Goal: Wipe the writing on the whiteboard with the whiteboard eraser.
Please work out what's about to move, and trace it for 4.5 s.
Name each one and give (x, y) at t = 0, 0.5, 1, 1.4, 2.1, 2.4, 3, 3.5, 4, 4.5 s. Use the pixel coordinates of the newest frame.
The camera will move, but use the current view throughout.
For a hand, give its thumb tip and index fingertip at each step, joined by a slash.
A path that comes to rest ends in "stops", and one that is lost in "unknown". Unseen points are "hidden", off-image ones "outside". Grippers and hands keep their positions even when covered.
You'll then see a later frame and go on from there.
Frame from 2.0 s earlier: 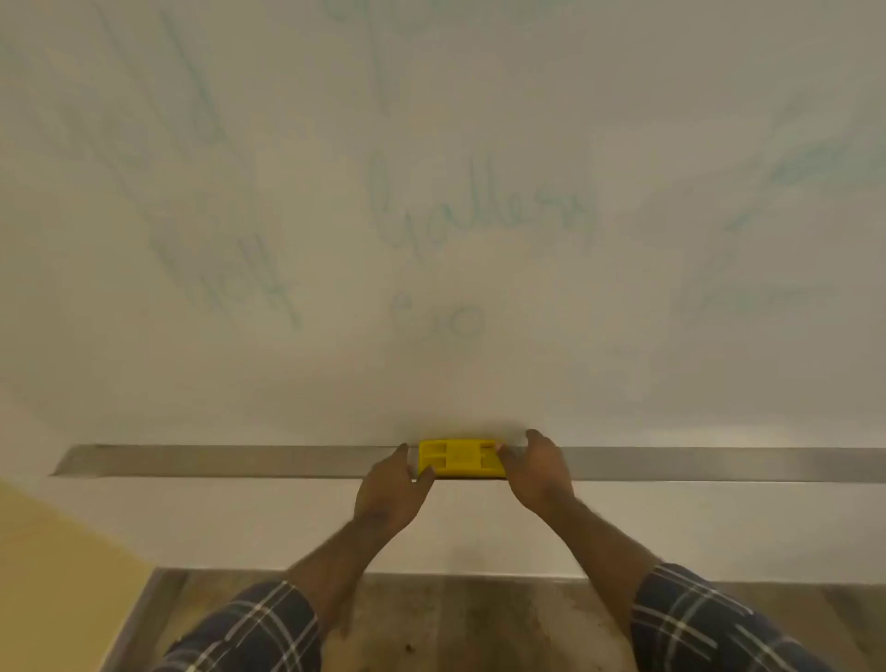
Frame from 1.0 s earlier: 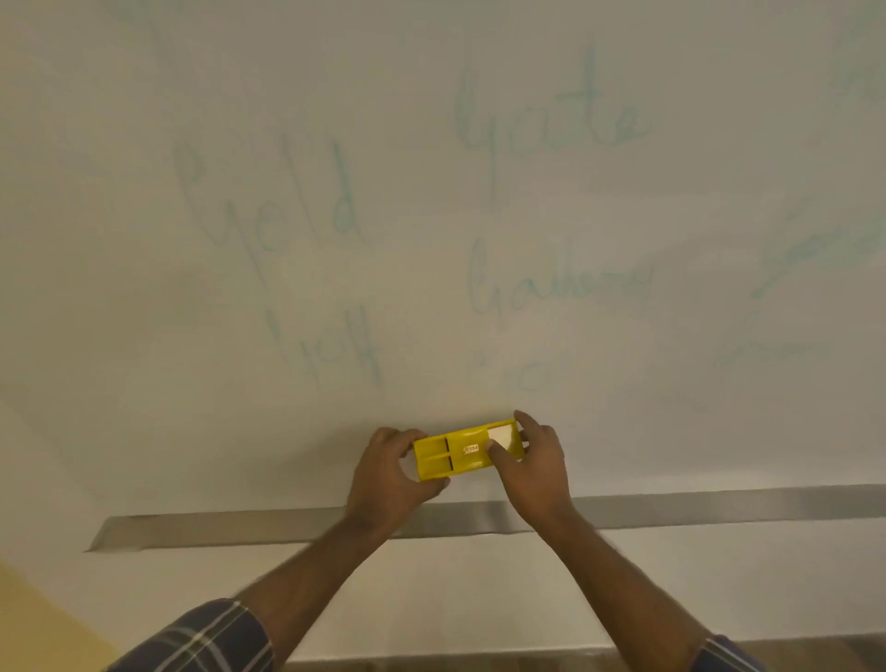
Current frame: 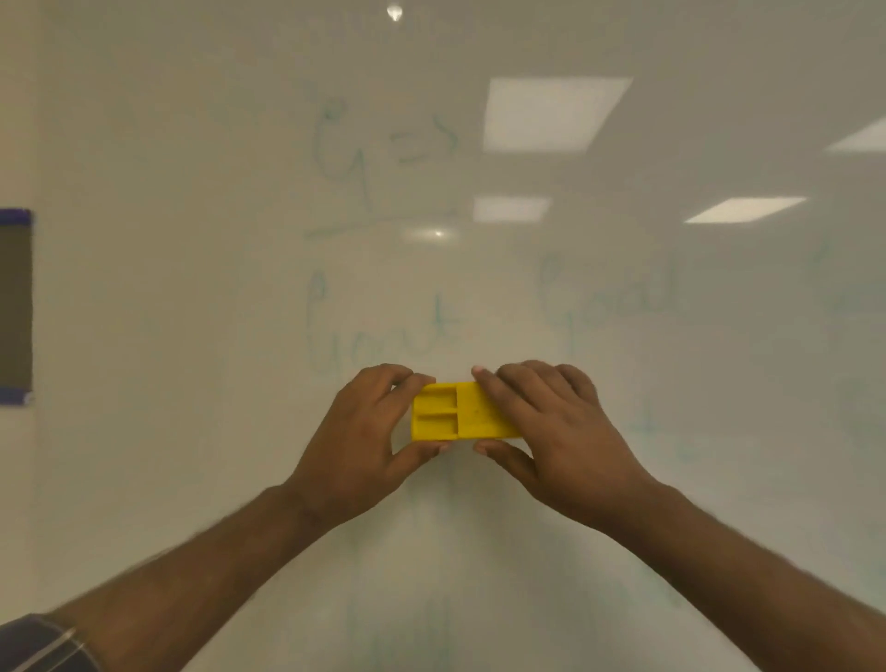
yellow whiteboard eraser: (485, 412) (467, 272) (422, 233) (399, 143) (352, 198) (337, 90) (331, 156) (396, 138) (388, 215) (376, 325)
left hand: (444, 436)/(426, 384) (294, 292)/(268, 232) (273, 273)/(251, 219) (265, 276)/(249, 223) (268, 280)/(251, 225) (269, 284)/(254, 225) (266, 279)/(249, 223) (266, 282)/(246, 225) (259, 294)/(236, 240) (252, 313)/(236, 263)
right hand: (480, 438)/(482, 369) (467, 285)/(466, 228) (426, 254)/(426, 194) (406, 177)/(415, 122) (376, 210)/(368, 155) (346, 122)/(349, 58) (349, 188)/(343, 133) (405, 187)/(400, 133) (412, 242)/(399, 194) (402, 322)/(382, 285)

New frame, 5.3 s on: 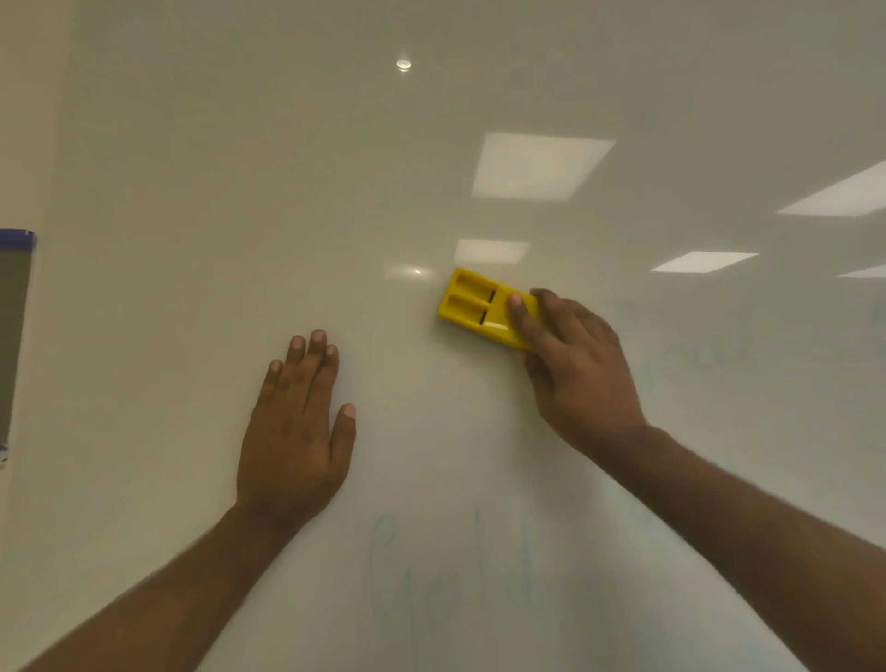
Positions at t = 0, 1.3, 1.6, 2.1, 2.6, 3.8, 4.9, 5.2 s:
yellow whiteboard eraser: (505, 313) (417, 509) (463, 579) (456, 670) (426, 649) outside (519, 657) outside
left hand: (342, 405)/(320, 347) (336, 464)/(326, 401) (338, 470)/(322, 405) (334, 508)/(313, 443) (329, 523)/(309, 459) (356, 592)/(344, 526) (342, 605)/(331, 540) (344, 608)/(333, 542)
right hand: (525, 358)/(516, 309) (449, 542)/(433, 495) (499, 570)/(475, 528) outside/(461, 647) (464, 671)/(444, 615) outside outside/(547, 627) outside

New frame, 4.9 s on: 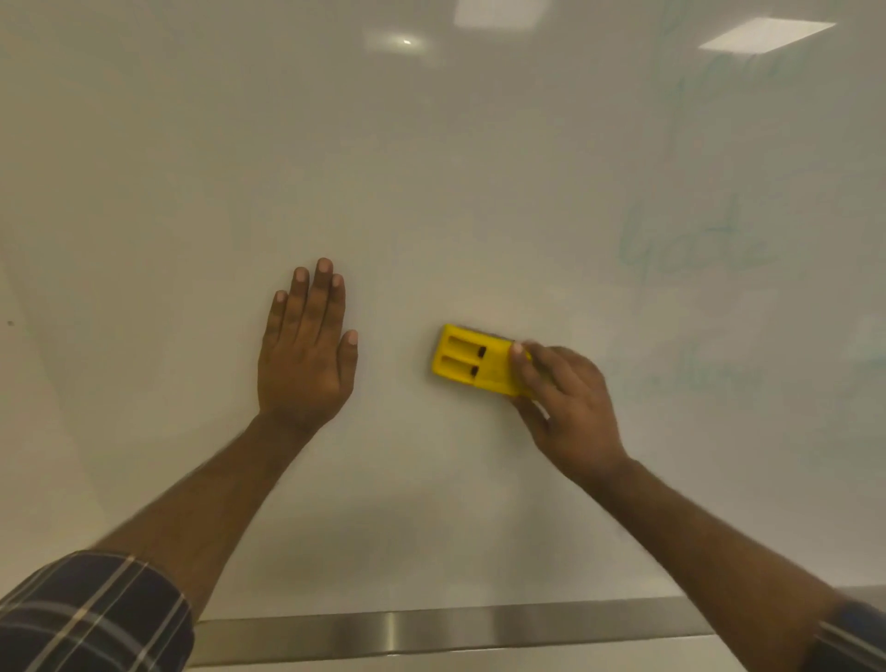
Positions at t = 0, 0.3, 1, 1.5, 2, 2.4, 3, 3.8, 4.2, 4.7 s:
yellow whiteboard eraser: (496, 364) (466, 494) (490, 491) (533, 343) (692, 147) (770, 84) (736, 29) outside (839, 109) (736, 162)
left hand: (343, 327)/(326, 272) (345, 328)/(328, 274) (335, 333)/(319, 279) (371, 327)/(354, 265) (542, 122)/(524, 24) (617, 41)/outside (600, 70)/outside (601, 70)/outside (601, 78)/outside (593, 82)/outside
right hand: (517, 385)/(522, 343) (495, 492)/(470, 472) (524, 493)/(497, 472) (556, 361)/(560, 306) (708, 186)/(728, 104) (794, 117)/(813, 28) (758, 64)/outside outside (866, 131)/outside (776, 160)/(774, 98)

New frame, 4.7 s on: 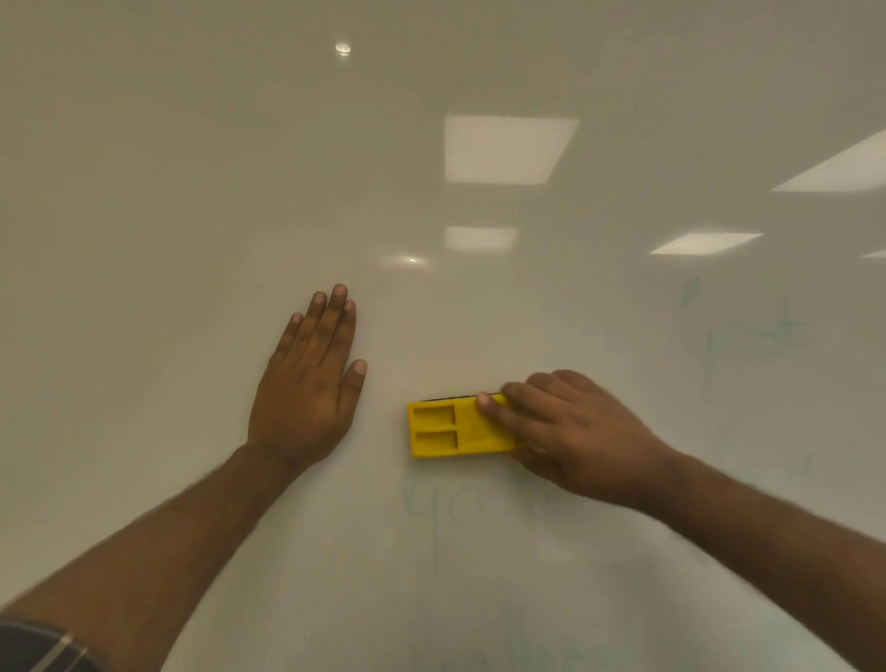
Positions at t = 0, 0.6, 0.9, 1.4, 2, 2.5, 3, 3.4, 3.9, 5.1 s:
yellow whiteboard eraser: (478, 424) (451, 423) (520, 314) (549, 465) (575, 552) (509, 568) (469, 448) (503, 474) (485, 630) outside
left hand: (352, 359)/(340, 302) (353, 366)/(338, 308) (355, 372)/(340, 313) (357, 394)/(335, 335) (363, 460)/(338, 401) (364, 492)/(343, 432) (356, 510)/(339, 450) (353, 513)/(337, 454) (346, 531)/(333, 472) (348, 576)/(331, 511)
right hand: (516, 422)/(496, 371) (485, 434)/(471, 386) (547, 346)/(552, 286) (586, 463)/(577, 412) (605, 553)/(589, 498) (538, 580)/(518, 530) (495, 490)/(490, 435) (525, 485)/(515, 431) (524, 619)/(493, 583) outside

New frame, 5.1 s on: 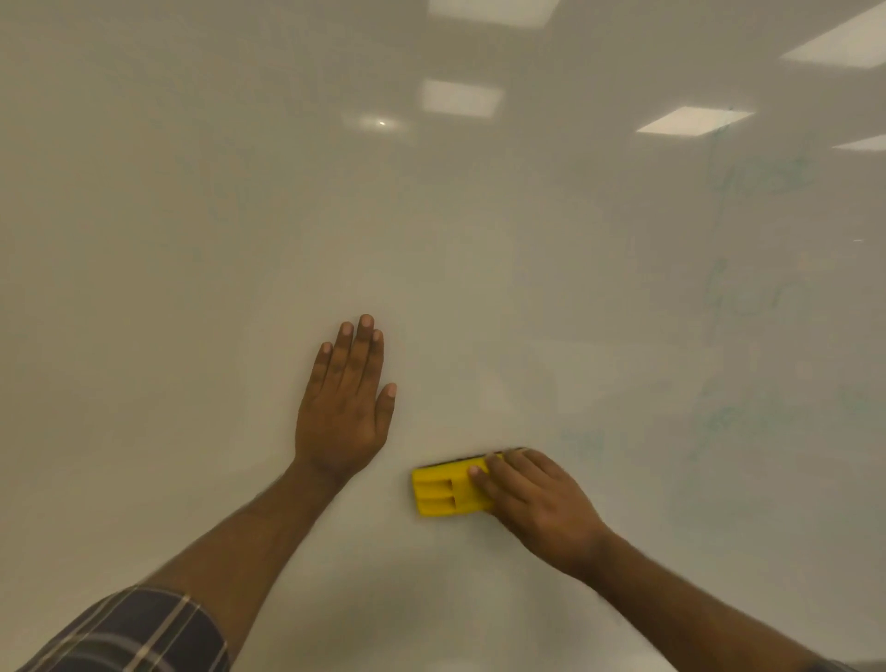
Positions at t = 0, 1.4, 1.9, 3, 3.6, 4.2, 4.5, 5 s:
yellow whiteboard eraser: (471, 485) (515, 518) (466, 567) (624, 351) (596, 552) (656, 391) (711, 325) (817, 245)
left hand: (384, 382)/(367, 327) (394, 408)/(386, 358) (396, 419)/(382, 369) (392, 424)/(375, 374) (397, 432)/(376, 380) (496, 374)/(478, 310) (587, 293)/(567, 223) (680, 210)/(664, 132)
right hand: (494, 495)/(480, 465) (526, 529)/(526, 489) (485, 581)/(474, 548) (631, 380)/(653, 332) (607, 570)/(603, 518) (663, 421)/(679, 368) (711, 352)/(737, 298) (816, 270)/(841, 214)

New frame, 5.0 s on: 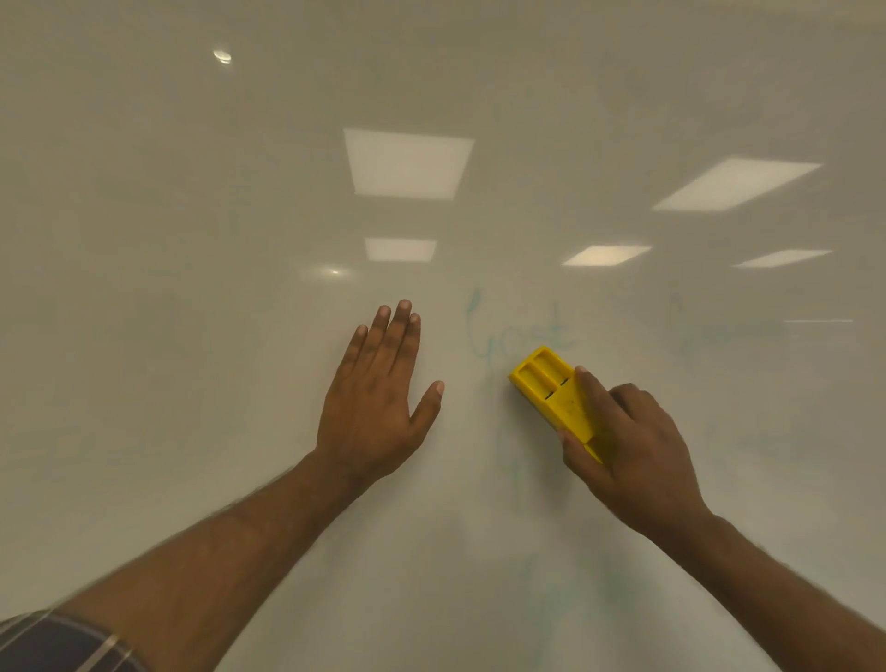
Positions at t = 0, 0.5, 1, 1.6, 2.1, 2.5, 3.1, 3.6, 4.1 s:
yellow whiteboard eraser: (568, 405) (554, 295) (529, 281) (556, 309) (561, 411) (521, 433) (530, 460) (597, 401) (655, 544)
left hand: (434, 381)/(407, 314) (448, 358)/(422, 299) (443, 365)/(421, 307) (429, 361)/(417, 307) (431, 374)/(415, 318) (438, 390)/(417, 336) (451, 424)/(437, 371) (460, 463)/(440, 409) (465, 495)/(445, 439)
right hand: (567, 432)/(584, 373) (543, 326)/(576, 277) (516, 299)/(555, 256) (561, 333)/(575, 287) (585, 408)/(565, 373) (545, 457)/(529, 419) (552, 493)/(539, 454) (613, 426)/(617, 377) (670, 547)/(656, 500)

